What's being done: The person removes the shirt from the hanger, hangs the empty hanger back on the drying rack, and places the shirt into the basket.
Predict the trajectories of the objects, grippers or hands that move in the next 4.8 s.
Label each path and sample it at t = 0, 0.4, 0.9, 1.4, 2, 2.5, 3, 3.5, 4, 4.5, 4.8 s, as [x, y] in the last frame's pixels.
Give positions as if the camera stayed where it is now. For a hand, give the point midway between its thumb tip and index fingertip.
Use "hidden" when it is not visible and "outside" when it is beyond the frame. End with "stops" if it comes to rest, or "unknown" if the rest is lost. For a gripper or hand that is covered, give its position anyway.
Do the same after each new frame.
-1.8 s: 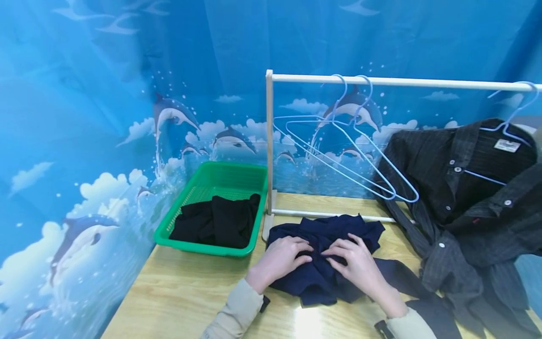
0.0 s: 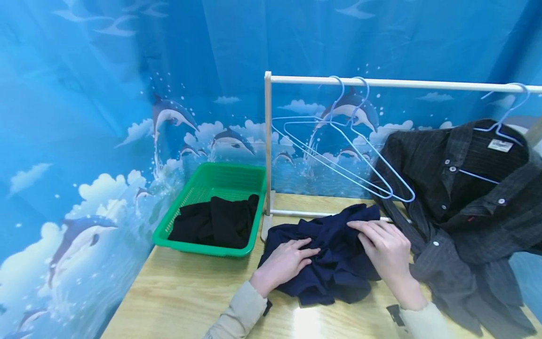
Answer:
navy blue shirt: [330, 252] [318, 253] [323, 255] [321, 259] [315, 262] [315, 265] [318, 256] [305, 223] [257, 193] [217, 164] [221, 183]
left hand: [315, 256] [306, 255] [315, 258] [311, 264] [305, 255] [306, 263] [309, 252] [295, 224] [249, 191] [210, 150] [217, 172]
right hand: [356, 226] [315, 249] [325, 264] [324, 253] [316, 257] [317, 262] [326, 250] [313, 223] [266, 190] [230, 164] [235, 181]

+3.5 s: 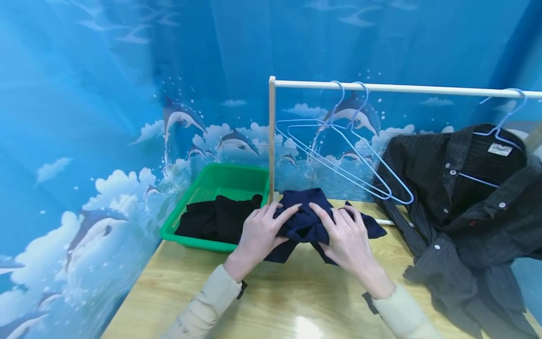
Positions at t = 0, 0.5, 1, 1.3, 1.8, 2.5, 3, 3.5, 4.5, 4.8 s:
navy blue shirt: [305, 220] [259, 189] [223, 162] [227, 181] [227, 183] [230, 190] [217, 189] stops
left hand: [296, 222] [252, 189] [216, 149] [223, 171] [213, 186] [228, 178] [257, 180] [267, 168] [272, 156] [272, 156]
right hand: [313, 221] [268, 188] [235, 163] [240, 181] [235, 191] [249, 199] [297, 196] [358, 185] [541, 141] [540, 161]

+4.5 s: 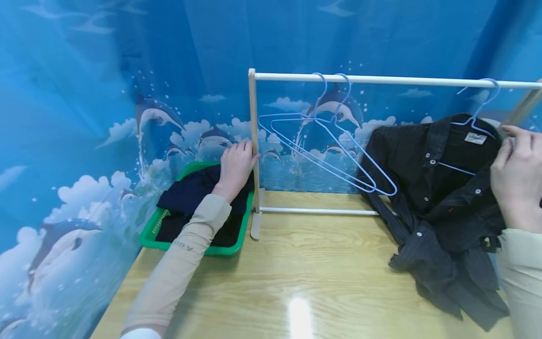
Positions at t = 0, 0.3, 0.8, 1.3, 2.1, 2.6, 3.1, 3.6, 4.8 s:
dark gray striped button shirt: [449, 212] [447, 211] [443, 210] [438, 209] [420, 232] [420, 245] [418, 247] [402, 246] [337, 230]
light blue wire hanger: [467, 148] [465, 148] [464, 148] [461, 150] [414, 201] [408, 216] [398, 221] [370, 217] [327, 201]
left hand: [255, 153] [256, 153] [256, 153] [256, 152] [256, 153] [256, 152] [256, 152] [256, 152] [263, 188]
right hand: [514, 131] [512, 150] [505, 149] [504, 154] [449, 206] [442, 224] [431, 231] [401, 227] [359, 200]

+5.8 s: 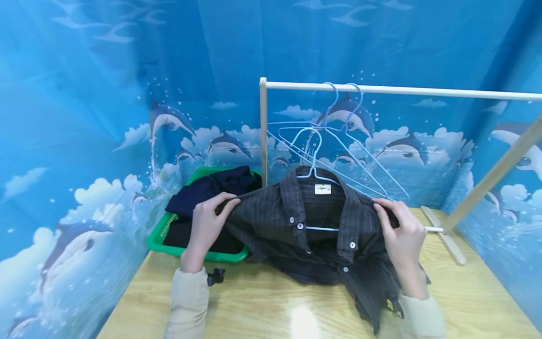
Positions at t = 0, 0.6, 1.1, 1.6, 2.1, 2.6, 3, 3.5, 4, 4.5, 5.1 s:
light blue wire hanger: [313, 198] [309, 204] [309, 205] [305, 208] [305, 209] [298, 213] [295, 217] [292, 215] [287, 206] [283, 203] [298, 214]
left hand: [239, 200] [240, 206] [239, 206] [241, 205] [249, 204] [258, 204] [267, 206] [258, 206] [255, 201] [252, 200] [263, 209]
right hand: [376, 202] [369, 206] [368, 208] [363, 211] [364, 210] [357, 210] [357, 211] [388, 203] [380, 200] [367, 207] [416, 197]

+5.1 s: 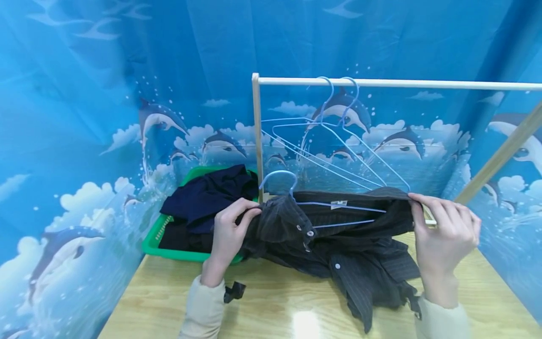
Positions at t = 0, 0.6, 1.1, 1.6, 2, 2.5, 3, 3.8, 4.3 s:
dark gray striped button shirt: [329, 240] [327, 241] [326, 253] [325, 254] [322, 247] [316, 247] [328, 256] [334, 260] [334, 260]
light blue wire hanger: [296, 214] [292, 209] [305, 226] [307, 229] [340, 218] [390, 202] [368, 202] [345, 182] [333, 140]
left hand: [260, 209] [254, 205] [271, 213] [271, 213] [260, 211] [227, 197] [257, 210] [290, 230] [290, 230]
right hand: [416, 193] [402, 192] [346, 216] [346, 220] [380, 211] [440, 205] [410, 203] [382, 185] [364, 139]

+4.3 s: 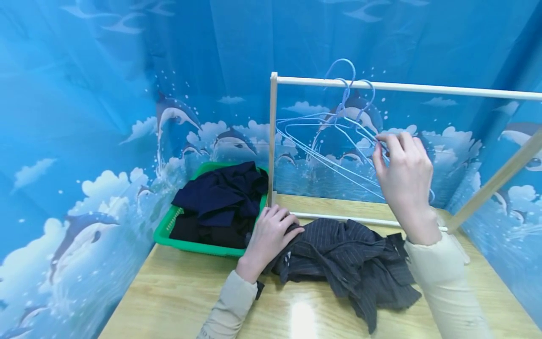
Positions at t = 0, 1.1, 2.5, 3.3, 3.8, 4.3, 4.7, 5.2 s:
dark gray striped button shirt: [343, 259] [341, 258] [341, 261] [344, 263] [343, 263] [342, 264] [332, 267] [327, 270]
light blue wire hanger: [347, 141] [315, 143] stops
left hand: [300, 228] [298, 226] [320, 252] [299, 248] [299, 248] [302, 249] [305, 252] [313, 264]
right hand: [379, 141] [347, 168] [345, 262] [379, 247] [385, 239] [368, 233] [336, 258] [324, 266]

